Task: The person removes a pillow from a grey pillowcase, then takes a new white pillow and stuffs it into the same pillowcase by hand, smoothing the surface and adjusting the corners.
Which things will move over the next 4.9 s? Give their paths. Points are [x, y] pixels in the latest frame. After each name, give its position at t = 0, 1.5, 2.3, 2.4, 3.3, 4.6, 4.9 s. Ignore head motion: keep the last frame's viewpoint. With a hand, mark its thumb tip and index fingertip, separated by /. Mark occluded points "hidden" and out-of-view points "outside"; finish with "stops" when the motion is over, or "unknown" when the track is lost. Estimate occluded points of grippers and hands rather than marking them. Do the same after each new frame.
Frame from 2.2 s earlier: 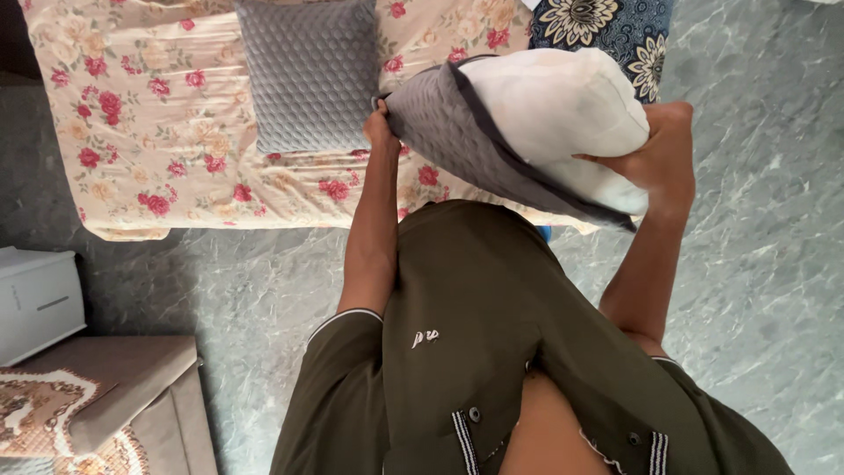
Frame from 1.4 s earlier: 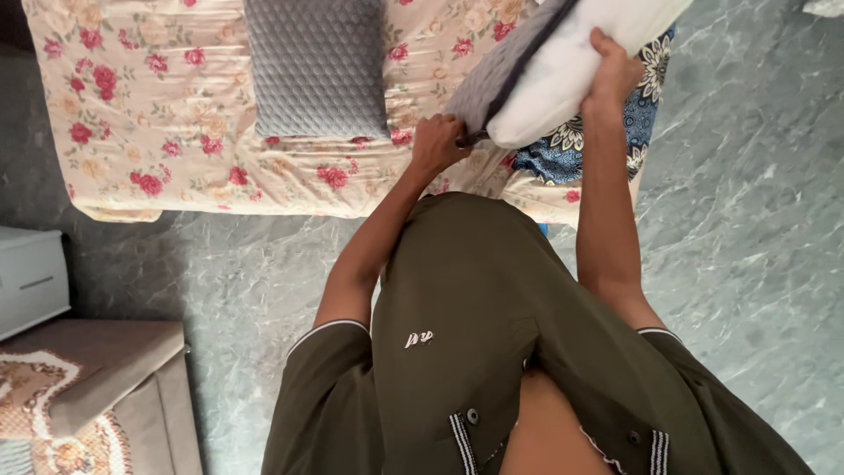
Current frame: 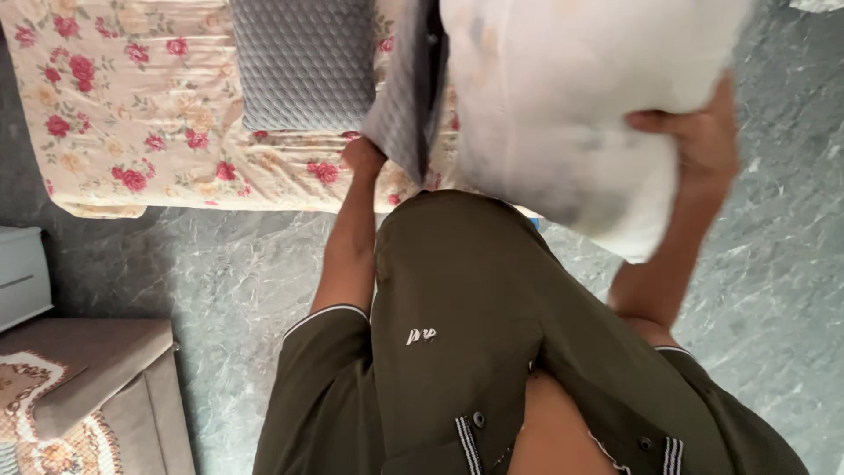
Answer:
white pillow: [580, 99] [467, 116] stops
grey quilted pillowcase: [409, 92] [381, 88] stops
left hand: [376, 145]/[368, 147] [400, 184]/[395, 194] [473, 90]/[469, 59] [473, 107]/[466, 81] [443, 98]/[438, 75] [444, 138]/[436, 112] [480, 139]/[482, 111]
right hand: [630, 120]/[656, 60] [493, 185]/[503, 162] [496, 84]/[512, 60] [492, 92]/[510, 69] [460, 85]/[468, 61] [460, 125]/[465, 94] [500, 114]/[521, 88]

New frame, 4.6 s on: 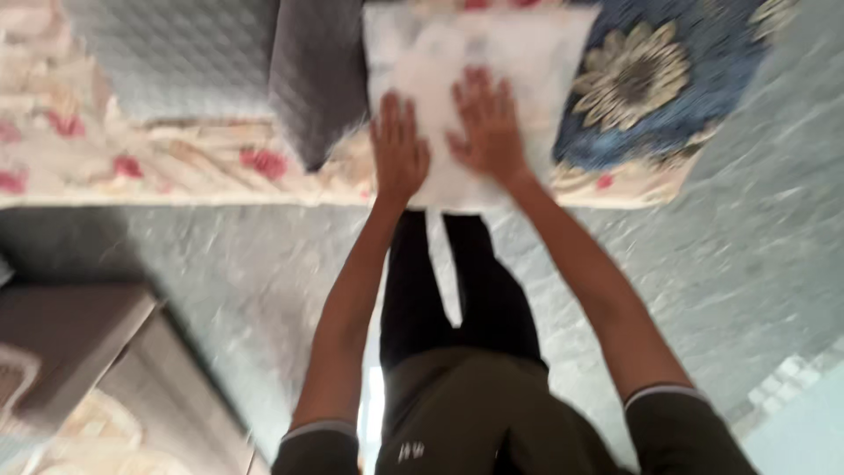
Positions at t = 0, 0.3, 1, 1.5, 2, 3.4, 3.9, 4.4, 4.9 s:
white pillow: [468, 100] [474, 118] [470, 130] [477, 116] [474, 115] [480, 104] [475, 116] [471, 101] [470, 108]
left hand: [433, 145]/[420, 107] [486, 161]/[492, 132] [484, 197]/[505, 172] [454, 199]/[461, 172] [429, 206]/[411, 153] [488, 140]/[489, 100] [499, 119]/[510, 74] [494, 82]/[495, 40] [441, 86]/[439, 45]
right hand: [457, 133]/[467, 84] [521, 125]/[562, 84] [517, 192]/[566, 177] [476, 202]/[504, 170] [443, 185]/[441, 140] [493, 144]/[527, 106] [501, 118]/[526, 78] [503, 74]/[527, 32] [448, 99]/[455, 50]

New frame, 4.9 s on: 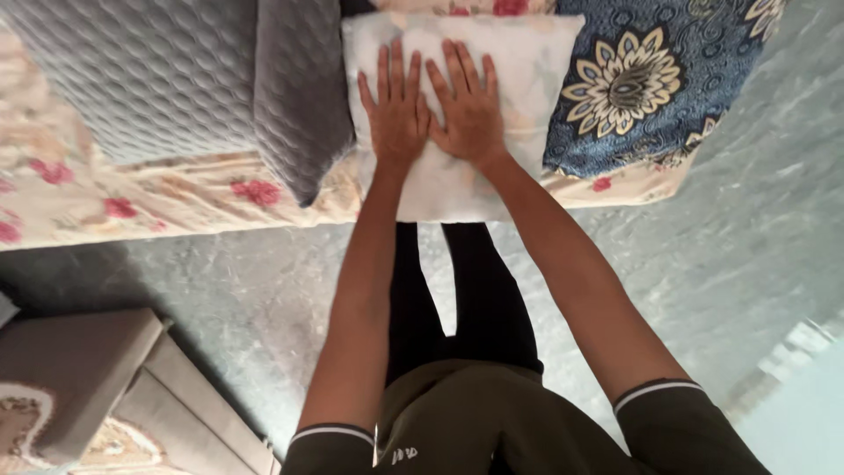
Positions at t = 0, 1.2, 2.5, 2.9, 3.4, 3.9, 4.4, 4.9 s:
white pillow: [455, 112] [459, 121] [469, 123] [473, 114] [457, 129] [454, 134] [462, 123] [460, 128]
left hand: [423, 92]/[416, 50] [410, 155]/[398, 117] [480, 127]/[484, 90] [509, 128]/[510, 83] [505, 151]/[501, 110] [496, 199]/[508, 165] [451, 216]/[440, 158] [449, 183]/[448, 129]
right hand: [431, 107]/[434, 57] [415, 162]/[413, 130] [477, 133]/[481, 107] [514, 124]/[546, 91] [512, 150]/[541, 119] [489, 184]/[528, 142] [456, 221]/[455, 172] [458, 185]/[466, 143]

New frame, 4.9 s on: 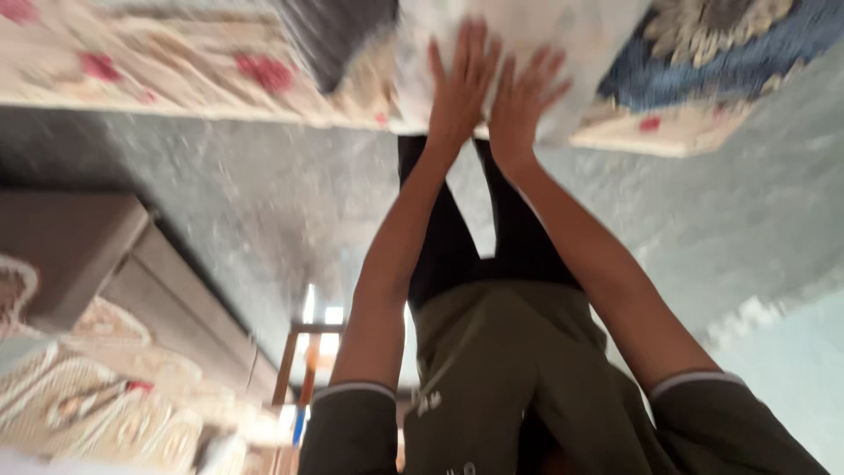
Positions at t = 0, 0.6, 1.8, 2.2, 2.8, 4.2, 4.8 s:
white pillow: [508, 42] [512, 40] [529, 11] [539, 11] [532, 6] [537, 7] [535, 23]
left hand: [482, 108]/[496, 40] [430, 95]/[429, 48] [449, 83]/outside [488, 112]/[528, 12] [511, 70]/outside outside outside
right hand: [492, 112]/[511, 62] [448, 99]/[437, 52] [441, 100]/outside [502, 74]/[523, 13] [523, 28]/outside outside outside

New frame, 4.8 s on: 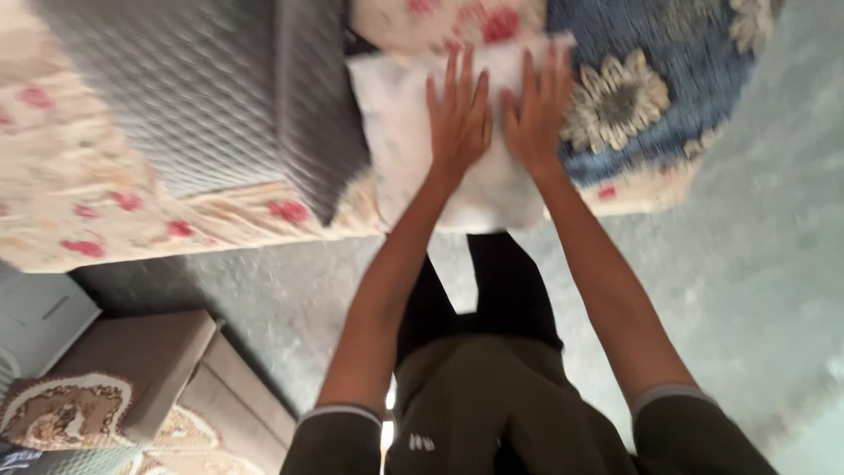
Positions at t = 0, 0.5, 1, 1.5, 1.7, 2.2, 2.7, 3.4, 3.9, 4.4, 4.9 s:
white pillow: [462, 132] [456, 119] [453, 134] [448, 144] [456, 144] [448, 163] [458, 142] [452, 130] [459, 139] [459, 139] [461, 146]
left hand: [487, 107]/[482, 73] [452, 97]/[445, 60] [383, 102]/[356, 69] [392, 134]/[346, 97] [449, 157]/[432, 114] [444, 153]/[410, 117] [476, 154]/[462, 112] [437, 158]/[426, 122] [472, 166]/[469, 134] [459, 165]/[440, 136] [425, 147]/[412, 118]
right hand: [503, 88]/[523, 47] [454, 96]/[458, 53] [408, 102]/[414, 58] [413, 112]/[407, 65] [438, 132]/[449, 88] [482, 119]/[479, 90] [476, 121]/[504, 79] [466, 146]/[462, 112] [513, 132]/[562, 114] [467, 148]/[487, 98] [431, 137]/[447, 94]

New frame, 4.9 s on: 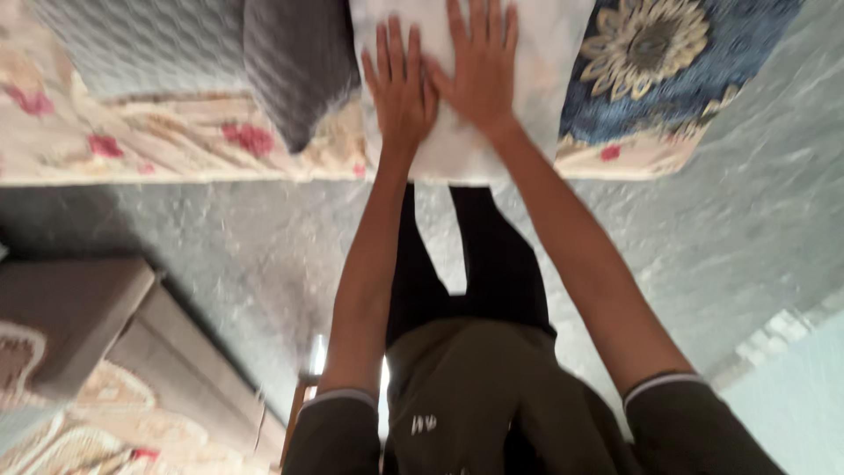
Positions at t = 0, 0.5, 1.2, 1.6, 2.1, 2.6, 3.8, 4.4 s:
white pillow: [468, 73] [469, 65] [486, 60] [470, 73] [493, 74] [475, 76] [476, 70] [474, 78]
left hand: [424, 71]/[413, 29] [521, 30]/outside [464, 47]/[435, 4] [457, 36]/outside outside [433, 21]/outside [496, 72]/[496, 15] [496, 110]/[493, 66]
right hand: [433, 59]/[457, 4] [537, 3]/outside [527, 18]/outside [496, 34]/outside outside [453, 42]/outside [535, 61]/[560, 13] [529, 89]/[603, 56]

